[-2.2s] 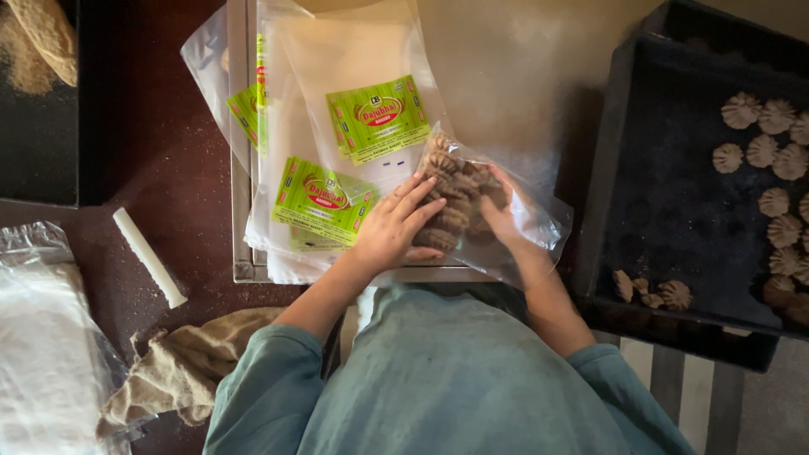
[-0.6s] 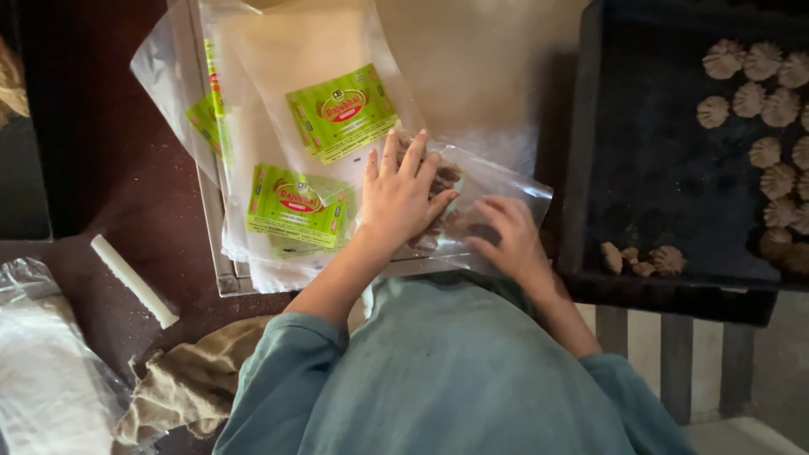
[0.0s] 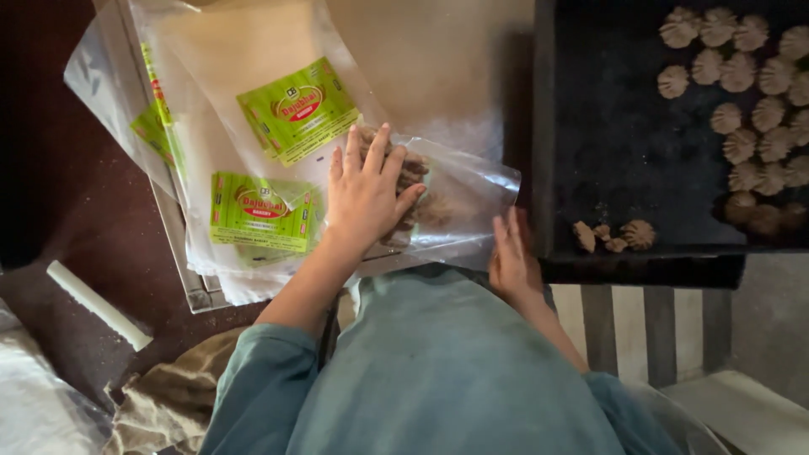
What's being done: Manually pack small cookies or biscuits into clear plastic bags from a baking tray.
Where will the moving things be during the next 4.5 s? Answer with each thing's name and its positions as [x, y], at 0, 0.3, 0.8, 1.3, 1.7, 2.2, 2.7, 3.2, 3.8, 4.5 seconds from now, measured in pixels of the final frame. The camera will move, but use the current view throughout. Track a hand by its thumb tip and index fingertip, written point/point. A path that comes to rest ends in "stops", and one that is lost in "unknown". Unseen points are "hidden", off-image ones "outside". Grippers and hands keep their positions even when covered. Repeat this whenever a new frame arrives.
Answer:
left hand: [420, 190]/[399, 150] [422, 190]/[400, 149] [421, 190]/[401, 149] [424, 191]/[402, 150] [423, 192]/[403, 150] [424, 192]/[402, 151] [424, 192]/[403, 151] [424, 193]/[403, 151] [423, 195]/[407, 155] [419, 189]/[413, 163]
right hand: [498, 247]/[494, 218] [503, 242]/[502, 209] [470, 230]/[475, 205] [464, 209]/[462, 204] [437, 234]/[432, 203] [469, 210]/[480, 190] [455, 225]/[468, 199] [460, 191]/[473, 174] [445, 186]/[456, 163] [455, 191]/[465, 171]

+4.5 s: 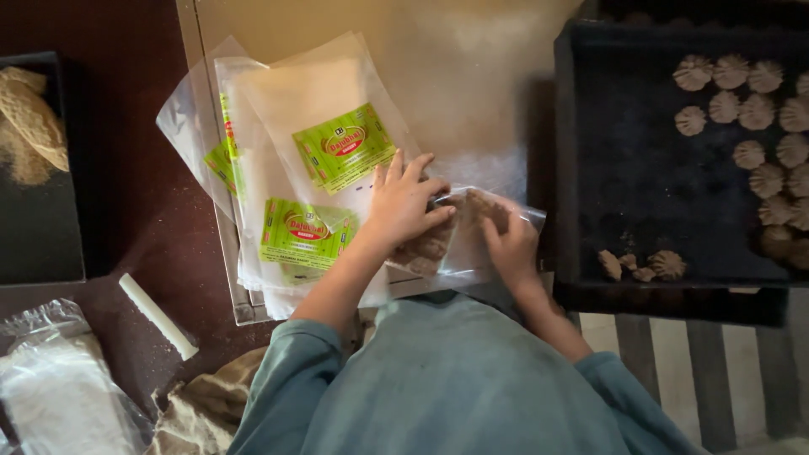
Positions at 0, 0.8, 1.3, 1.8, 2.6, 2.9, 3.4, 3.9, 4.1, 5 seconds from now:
clear plastic bag of cookies: [455, 234] [448, 241] [461, 243] [456, 247] [452, 237] [445, 244] [427, 225] [442, 224] [440, 221] [430, 215]
left hand: [450, 215]/[445, 190] [447, 221]/[442, 199] [458, 227]/[452, 203] [452, 234]/[449, 211] [466, 210]/[456, 172] [511, 213]/[501, 211] [513, 213]/[511, 213] [433, 166]/[430, 134] [407, 193]/[404, 174] [408, 195]/[401, 182]
right hand: [485, 218]/[495, 200] [474, 217]/[484, 203] [479, 219]/[483, 204] [482, 228]/[485, 212] [478, 217]/[481, 202] [471, 227]/[476, 222] [456, 247]/[463, 228] [450, 221]/[451, 199] [453, 210]/[449, 190] [439, 207]/[439, 188]

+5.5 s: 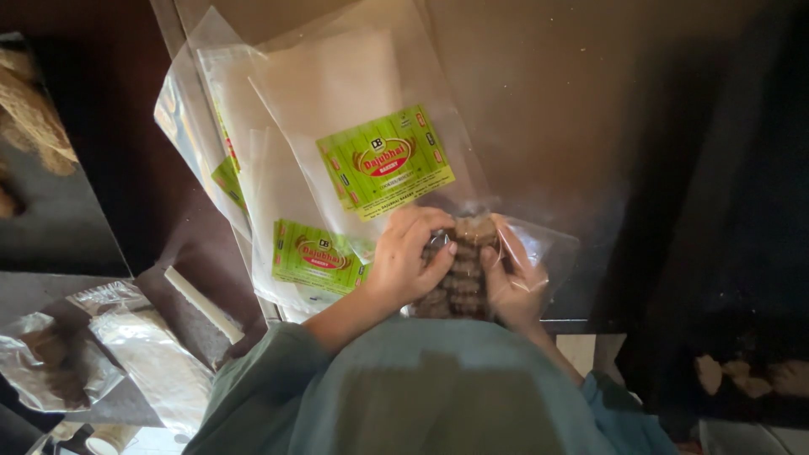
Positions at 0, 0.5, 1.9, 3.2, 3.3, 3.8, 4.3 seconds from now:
clear plastic bag of cookies: [480, 265] [477, 265] [458, 287] [476, 262] [477, 262] [478, 260] [464, 274]
left hand: [451, 247]/[448, 224] [435, 247]/[436, 221] [522, 258]/[516, 249] [440, 251]/[435, 215] [440, 249]/[435, 214] [437, 239]/[439, 208] [507, 255]/[527, 230]
right hand: [487, 250]/[498, 222] [482, 254]/[489, 226] [478, 264]/[480, 250] [473, 256]/[474, 230] [472, 255]/[473, 229] [474, 257]/[476, 232] [481, 264]/[479, 241]

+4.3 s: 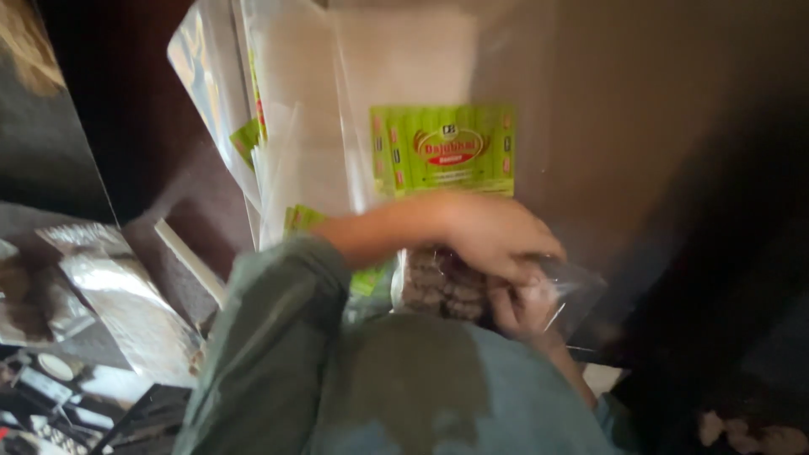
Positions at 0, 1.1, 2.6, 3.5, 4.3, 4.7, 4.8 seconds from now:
clear plastic bag of cookies: [478, 288] [483, 276] [495, 274] [496, 277] stops
left hand: [530, 281]/[554, 258] [558, 263]/[566, 259] [419, 246]/[417, 243] [424, 248]/[423, 241] [423, 253]/[423, 250] stops
right hand: [496, 279]/[498, 255] [493, 271]/[493, 249] [496, 267]/[505, 236] stops

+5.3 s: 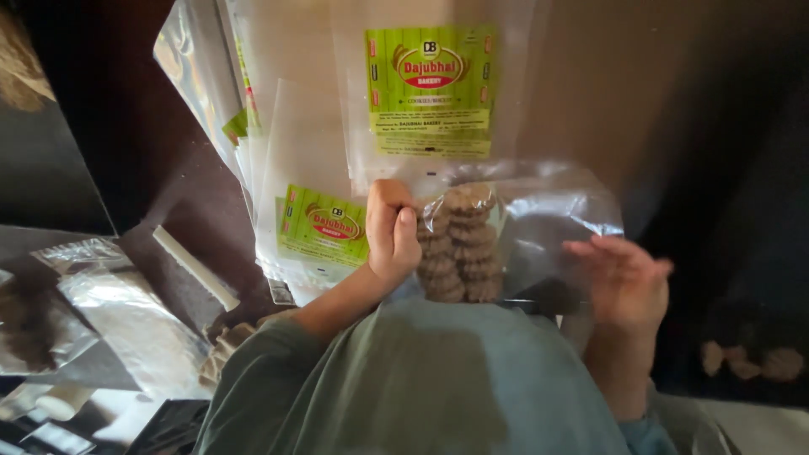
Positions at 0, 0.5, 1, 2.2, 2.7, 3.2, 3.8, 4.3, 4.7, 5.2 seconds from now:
clear plastic bag of cookies: [496, 240] [471, 286] [449, 289] [538, 294] [507, 325] [498, 350] [501, 282] [519, 335] [524, 264] [525, 283]
left hand: [411, 208]/[413, 206] [362, 232]/[386, 193] [421, 221]/[475, 247] [451, 359]/[476, 271] [456, 346]/[470, 298] [449, 362]/[468, 331] [462, 262]/[467, 259] [444, 326]/[453, 337] [413, 289]/[434, 295] [462, 273]/[464, 224]
right hand: [614, 256]/[588, 243] [429, 450]/[436, 449] outside [619, 285]/[591, 255] [514, 362]/[519, 311] [517, 366]/[510, 352] [545, 296]/[540, 280] [581, 381]/[595, 370] [537, 336]/[532, 339] [586, 313]/[628, 263]

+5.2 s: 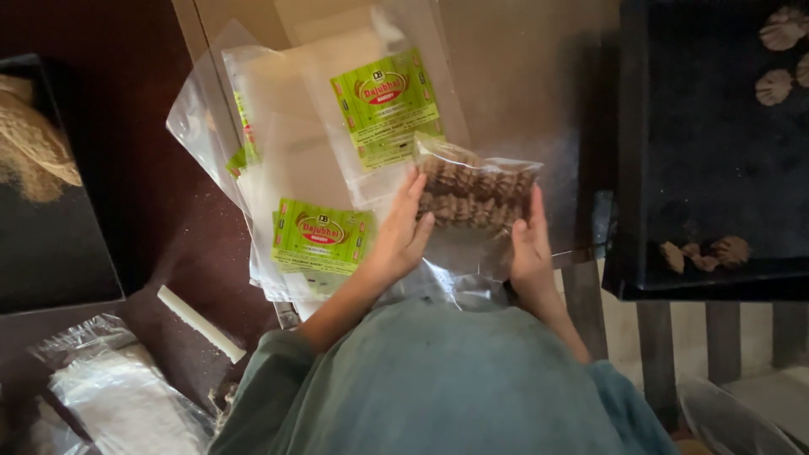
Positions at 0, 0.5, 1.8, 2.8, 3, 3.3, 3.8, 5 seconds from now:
left hand: [430, 219]/[422, 177] [439, 226]/[420, 176] [447, 222]/[450, 201] [447, 241]/[447, 196] [443, 235]/[446, 201] [436, 221]/[444, 205] [435, 208]/[442, 198] [421, 204]/[432, 205]
right hand: [518, 224]/[532, 188] [507, 225]/[533, 193] [494, 239]/[502, 199] [503, 241]/[505, 207] [502, 238]/[506, 202] [496, 221]/[491, 197] [493, 212]/[490, 183] [511, 196]/[509, 163]

